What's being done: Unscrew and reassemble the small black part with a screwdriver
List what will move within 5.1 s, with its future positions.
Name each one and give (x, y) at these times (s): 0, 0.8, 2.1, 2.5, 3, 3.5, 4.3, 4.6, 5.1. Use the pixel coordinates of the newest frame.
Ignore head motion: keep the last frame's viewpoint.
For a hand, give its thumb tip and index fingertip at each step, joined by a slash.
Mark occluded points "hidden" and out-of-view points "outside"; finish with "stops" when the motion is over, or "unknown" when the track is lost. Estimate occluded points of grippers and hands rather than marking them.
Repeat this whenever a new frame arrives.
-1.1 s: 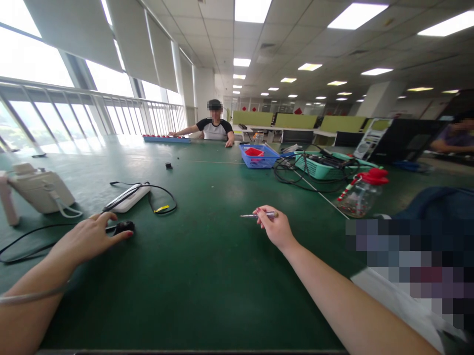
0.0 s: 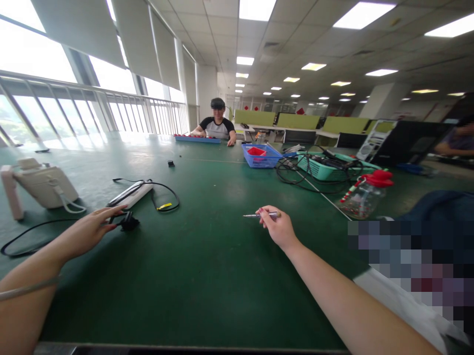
silver screwdriver: (264, 215) (263, 216) (256, 214) (257, 227) (250, 241) (245, 252) (254, 235) (258, 238) (251, 236)
black plastic bracket: (120, 217) (136, 220) (173, 225) (233, 225) (231, 222) stops
left hand: (116, 223)/(123, 206) (128, 223)/(142, 213) (171, 230)/(176, 217) (234, 228)/(239, 219) stops
right hand: (260, 209)/(257, 216) (260, 210)/(256, 217) (253, 217)/(249, 216) (250, 226)/(251, 230) (243, 239)/(244, 243) (237, 248)/(241, 250) (246, 231)/(247, 235) (249, 235)/(249, 240) (244, 236)/(244, 238)

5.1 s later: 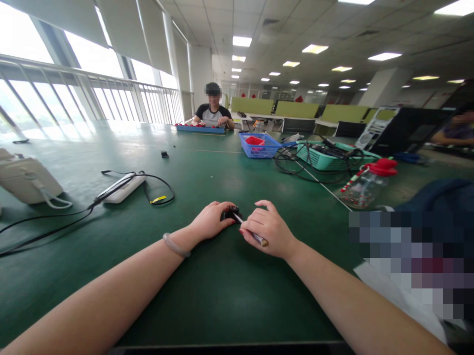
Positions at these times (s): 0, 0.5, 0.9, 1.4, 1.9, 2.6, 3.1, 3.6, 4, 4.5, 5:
silver screwdriver: (251, 230) (262, 213) (263, 215) (250, 224) (267, 209) (273, 207) (262, 212) (272, 207) stops
black plastic bracket: (229, 214) (233, 217) (233, 217) (232, 217) (234, 212) (232, 217) (229, 219) (230, 229) (155, 227) (119, 238) (119, 238)
small black plastic insert: hidden (253, 205) (253, 205) (253, 205) (253, 205) (250, 209) hidden hidden hidden (129, 220) (127, 220)
left hand: (233, 220)/(237, 208) (232, 223)/(237, 209) (233, 224)/(237, 209) (233, 225)/(236, 208) (234, 216)/(238, 203) (238, 221)/(239, 209) (235, 225)/(239, 211) (237, 237)/(237, 230) (168, 230)/(170, 222) (127, 207)/(129, 199) (122, 211)/(127, 209)
right hand: (244, 230)/(244, 232) (256, 204)/(254, 216) (256, 205)/(255, 219) (246, 218)/(246, 228) (268, 199)/(262, 211) (275, 194)/(270, 207) (264, 198)/(260, 212) (275, 193)/(270, 207) stops

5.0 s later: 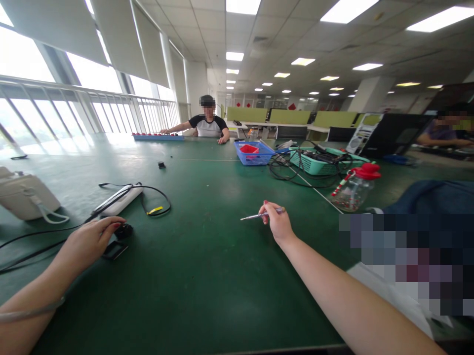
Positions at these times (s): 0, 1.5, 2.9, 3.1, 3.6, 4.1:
silver screwdriver: (262, 214) (262, 216) (262, 216) (261, 216) (255, 216) (250, 245)
black plastic bracket: (114, 251) (115, 251) (123, 231) (123, 231) (216, 235) (228, 229)
left hand: (118, 223)/(123, 221) (120, 255)/(127, 240) (134, 232)/(136, 219) (132, 232)/(133, 221) (220, 241)/(226, 227) (235, 238)/(236, 215)
right hand: (264, 202)/(260, 215) (262, 203)/(259, 217) (261, 203)/(258, 217) (261, 203)/(258, 217) (250, 211)/(250, 220) (238, 245)/(243, 246)

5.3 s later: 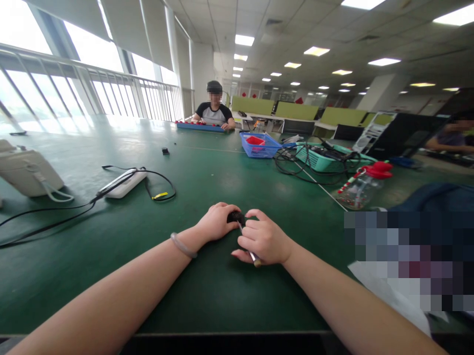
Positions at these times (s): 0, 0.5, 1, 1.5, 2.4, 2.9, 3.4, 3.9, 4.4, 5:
silver screwdriver: (250, 248) (252, 237) (261, 220) (268, 202) (261, 209) (259, 214) (257, 217) (252, 219) (255, 217) (259, 201)
small black plastic insert: hidden hidden (242, 209) (242, 204) (235, 201) stops
left hand: (238, 223)/(241, 212) (239, 223)/(238, 211) (240, 225)/(239, 209) (238, 221)/(238, 208) (236, 220)/(236, 207) (236, 222)/(236, 206) (236, 224)/(237, 206) (235, 222)/(237, 204) (236, 222)/(238, 205) (224, 205)/(228, 197)
right hand: (234, 251)/(246, 246) (239, 243)/(248, 239) (250, 216)/(254, 221) (262, 198)/(261, 204) (254, 205)/(254, 213) (253, 212)/(253, 218) (251, 216)/(250, 222) (246, 219)/(246, 224) (250, 215)/(248, 220) (257, 204)/(253, 201)

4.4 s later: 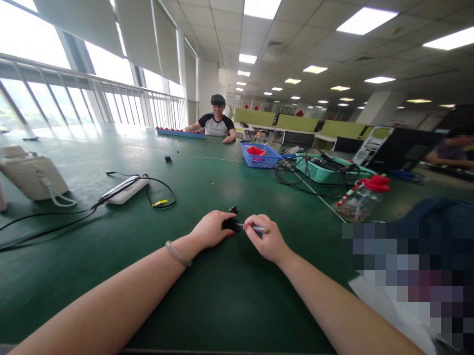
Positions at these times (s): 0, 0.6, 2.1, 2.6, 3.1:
silver screwdriver: (253, 228) (257, 212) (263, 213) stops
black plastic bracket: (231, 225) (228, 222) (236, 239) (157, 228) (117, 214)
left hand: (234, 232)/(236, 215) (223, 215)/(227, 206) (238, 244)/(247, 236) (162, 235)/(171, 220) (126, 213)/(127, 206)
right hand: (247, 226)/(246, 231) (256, 214)/(251, 211) (263, 207)/(257, 212) stops

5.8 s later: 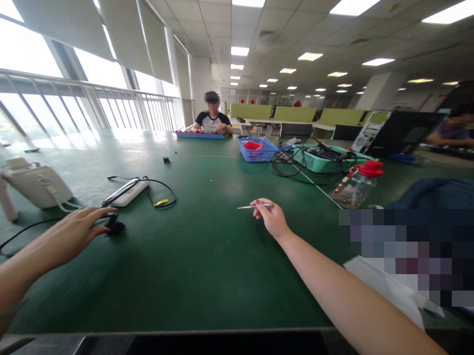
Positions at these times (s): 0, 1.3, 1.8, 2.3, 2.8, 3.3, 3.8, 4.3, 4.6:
silver screwdriver: (256, 206) (252, 205) (251, 218) (249, 222) (248, 224) (247, 224) (251, 220) (257, 208) (256, 210)
right hand: (256, 201)/(251, 207) (249, 206)/(246, 207) (246, 217)/(244, 222) (243, 222)/(239, 224) (243, 223)/(239, 224) (242, 223)/(239, 224) (245, 220)/(242, 221) (255, 205)/(250, 208) (255, 208)/(250, 214)

